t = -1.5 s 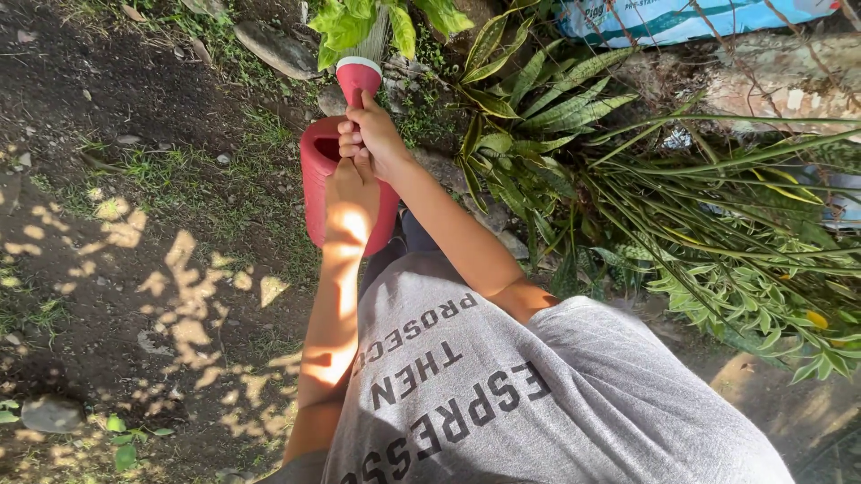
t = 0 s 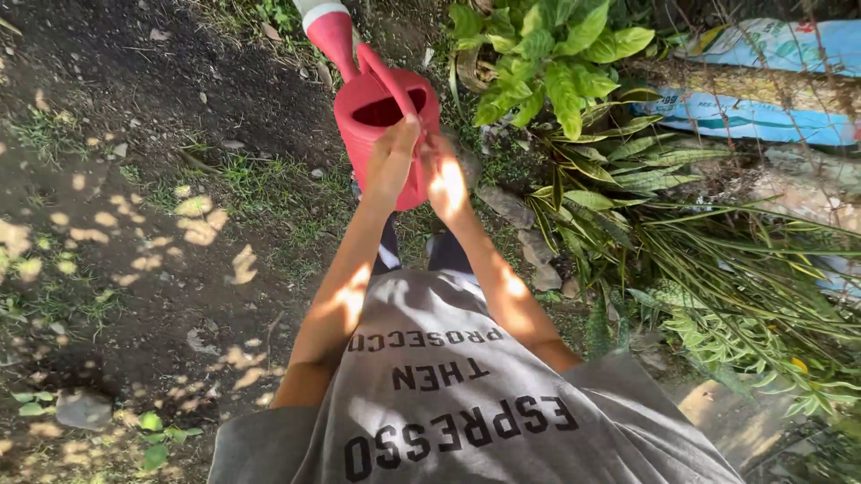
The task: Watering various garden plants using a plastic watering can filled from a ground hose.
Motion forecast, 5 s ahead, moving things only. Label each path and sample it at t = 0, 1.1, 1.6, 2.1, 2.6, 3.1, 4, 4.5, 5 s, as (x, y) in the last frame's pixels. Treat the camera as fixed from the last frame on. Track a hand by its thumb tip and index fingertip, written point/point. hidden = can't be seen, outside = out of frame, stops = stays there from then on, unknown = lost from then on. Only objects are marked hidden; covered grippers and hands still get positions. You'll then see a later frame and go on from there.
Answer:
red plastic watering can: (386, 134) (385, 92) (384, 85) outside outside outside outside outside outside
left hand: (417, 116)/(419, 122) (354, 116)/(342, 117) (261, 129)/(268, 137) (157, 62)/(165, 62) outside outside outside unknown
right hand: (423, 149)/(413, 140) (432, 60)/(412, 97) (430, 49)/(415, 88) outside outside outside outside outside outside

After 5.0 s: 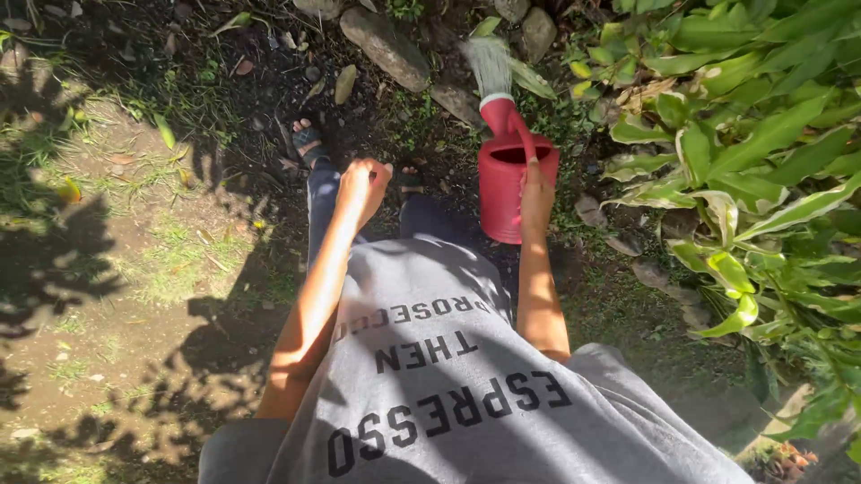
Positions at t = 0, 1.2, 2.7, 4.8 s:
red plastic watering can: (513, 184) (368, 55) outside hidden
left hand: (390, 170)/(385, 177) (267, 91)/(271, 94) (171, 64)/(179, 66) (283, 81)/(287, 85)
right hand: (532, 159)/(519, 184) (387, 7)/(391, 49) outside unknown

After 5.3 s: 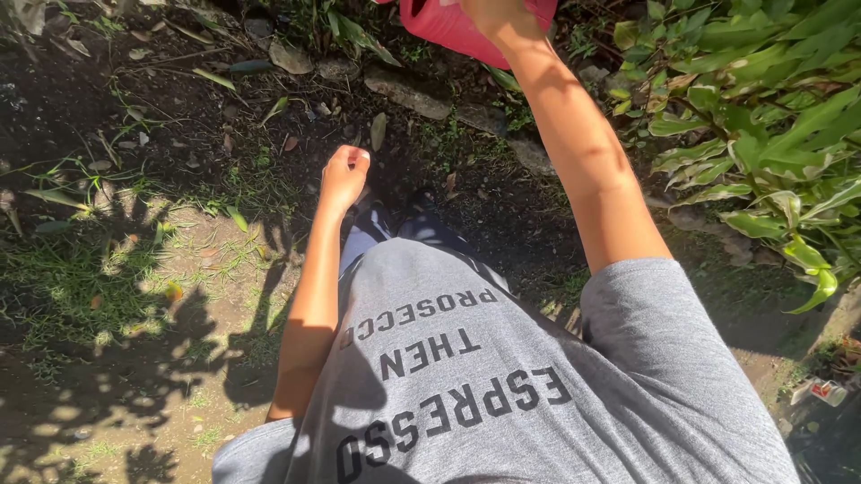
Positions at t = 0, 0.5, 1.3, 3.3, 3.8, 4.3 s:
red plastic watering can: hidden hidden (502, 68) (623, 324) (675, 310) (706, 320)
left hand: (366, 156)/(365, 154) (359, 160)/(357, 158) (401, 154)/(405, 155) (643, 351)/(626, 325) (685, 337)/(667, 321) (716, 340)/(697, 324)

